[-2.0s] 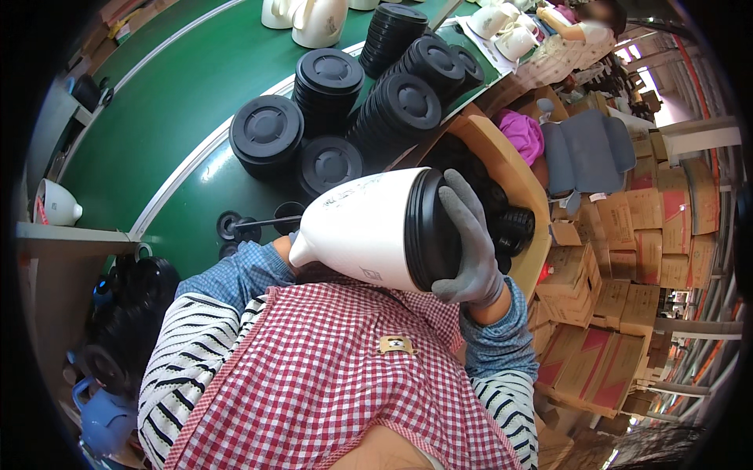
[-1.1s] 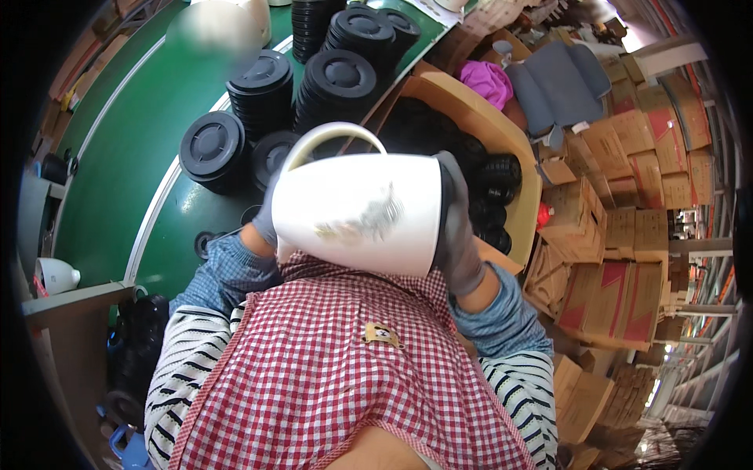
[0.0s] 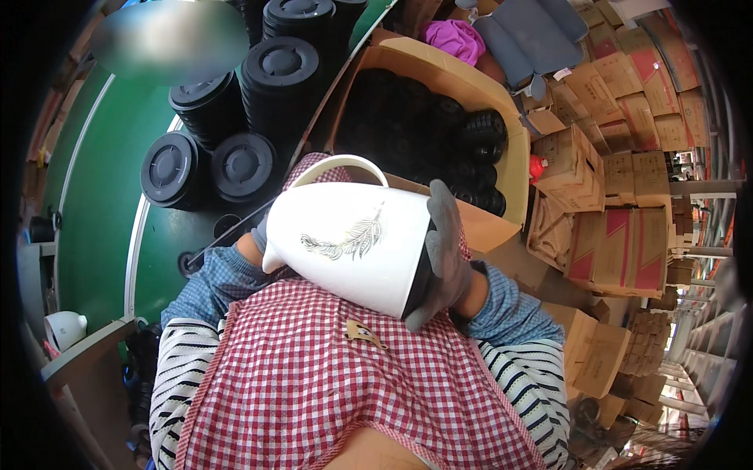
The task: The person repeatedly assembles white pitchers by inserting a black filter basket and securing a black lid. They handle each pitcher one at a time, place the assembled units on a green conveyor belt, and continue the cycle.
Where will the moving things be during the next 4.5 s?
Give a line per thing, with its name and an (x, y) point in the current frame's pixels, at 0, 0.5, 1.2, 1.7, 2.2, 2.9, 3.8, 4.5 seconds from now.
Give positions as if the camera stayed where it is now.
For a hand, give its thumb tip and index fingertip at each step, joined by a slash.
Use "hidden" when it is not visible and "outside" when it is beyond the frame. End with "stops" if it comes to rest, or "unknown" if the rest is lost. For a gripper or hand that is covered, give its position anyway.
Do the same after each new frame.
white pitcher with floral print: (347, 243) (374, 202) (407, 214) (444, 194) (375, 238) (391, 233) stops
round black base lid: (420, 270) hidden hidden hidden (387, 209) (399, 207) stops
metal T-handle socket wrench: (228, 230) (228, 230) (228, 230) (228, 230) (228, 230) (314, 178) (396, 201) (399, 196)
left hand: (314, 235)/(336, 188) (339, 180)/(328, 148) (388, 276)/(388, 228) (340, 171)/(356, 142) (349, 280)/(354, 268) (257, 199)/(261, 188) (368, 186)/(366, 182) (399, 164)/(390, 167)
right hand: (406, 312)/(423, 204) (461, 210)/(434, 179) (414, 224)/(421, 187) (516, 191)/(490, 167) (413, 234)/(408, 214) (394, 187)/(389, 130) (426, 208)/(411, 198) (419, 235)/(392, 166)

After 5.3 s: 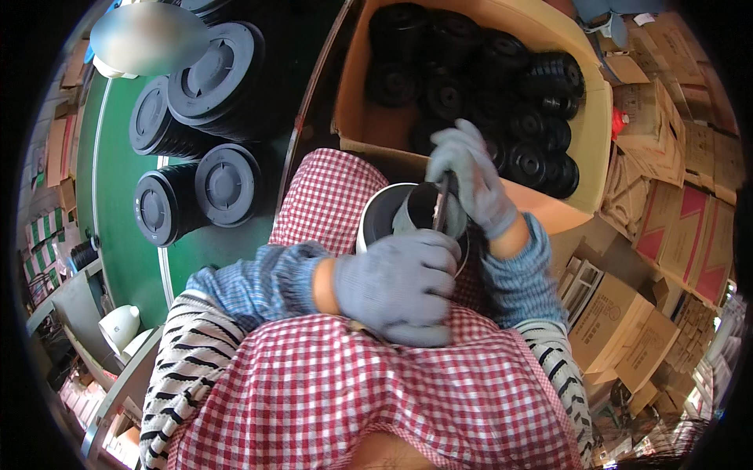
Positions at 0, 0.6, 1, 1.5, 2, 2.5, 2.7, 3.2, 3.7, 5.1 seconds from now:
white pitcher with floral print: (394, 226) (399, 236) (301, 268) (103, 181) (119, 93) (127, 82) stops
round black base lid: (406, 223) (410, 188) hidden hidden hidden hidden hidden hidden hidden hidden
metal T-handle socket wrench: (431, 209) (521, 149) (462, 169) (247, 234) (222, 256) stops
white pitcher with floral print: (119, 325) (119, 325) (119, 325) (119, 325) (119, 325) (119, 325) (111, 330) (97, 284) (84, 171) (228, 219)
left hand: (443, 334)/(419, 306) (346, 267)/(379, 278) (235, 283)/(223, 257) (111, 208)/(106, 207) (125, 105)/(126, 114) (102, 258)/(86, 275) (118, 312)/(109, 332) (103, 278)/(97, 276) (115, 245)/(93, 239) (229, 250)/(228, 204)
right hand: (442, 165)/(438, 174) (544, 161)/(530, 173) (508, 169)/(495, 173) (271, 217)/(289, 209) (370, 187)/(364, 172) (403, 157)/(399, 148) (406, 161)/(403, 145) (351, 189)/(338, 171) (66, 120)/(93, 86) (223, 91)/(228, 9)

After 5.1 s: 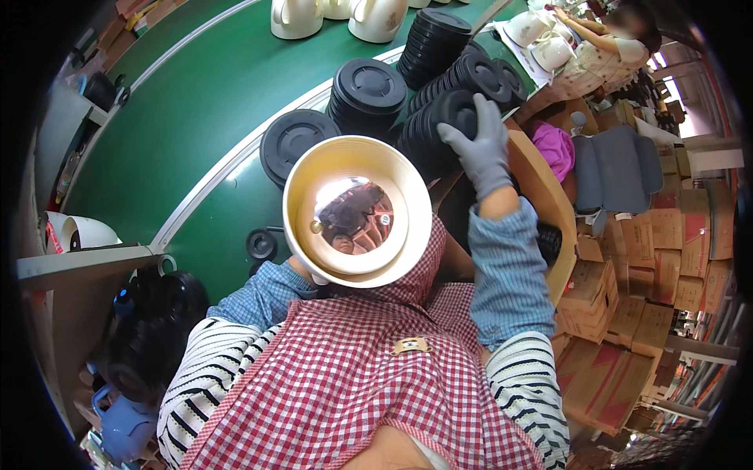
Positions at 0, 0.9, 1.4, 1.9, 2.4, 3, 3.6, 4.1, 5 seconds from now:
white pitcher with floral print: (356, 211) (405, 267) (414, 265) (418, 286) (419, 284) (429, 257) (438, 287) (463, 278) (502, 282)
round black base lid: (459, 115) (476, 281) (492, 294) (477, 324) (492, 316) (515, 289) (500, 333) hidden hidden
left hand: (351, 236)/(369, 202) (416, 280)/(444, 242) (406, 246)/(427, 209) (420, 255)/(442, 218) (415, 277)/(439, 238) (398, 230)/(416, 194) (417, 253)/(437, 225) (427, 257)/(440, 230) (475, 321)/(492, 255)
right hand: (439, 136)/(480, 96) (455, 332)/(482, 242) (457, 345)/(505, 261) (450, 370)/(476, 327) (469, 378)/(500, 296) (502, 323)/(536, 230) (478, 341)/(521, 272) (490, 297)/(533, 262) (540, 315)/(523, 278)

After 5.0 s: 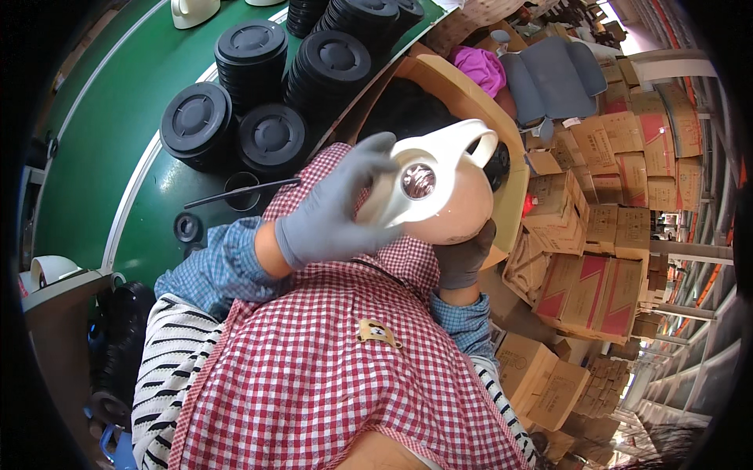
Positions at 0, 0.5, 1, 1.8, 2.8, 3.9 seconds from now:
metal T-handle socket wrench: (241, 192) (241, 192) (241, 192) (255, 189) (448, 210) (443, 202)
white pitcher with floral print: (433, 190) (430, 205) (441, 205) (413, 233) stops
round black base lid: hidden hidden (499, 191) (446, 226) stops
left hand: (399, 231)/(397, 153) (398, 253)/(413, 219) (394, 221)/(408, 178) (223, 200)/(223, 192) (431, 192)/(431, 184) (484, 285)/(487, 270)
right hand: (492, 221)/(465, 188) (450, 218)/(455, 185) (495, 236)/(499, 182) (482, 206)/(491, 173) (466, 220)/(460, 208) (531, 164)/(459, 132)

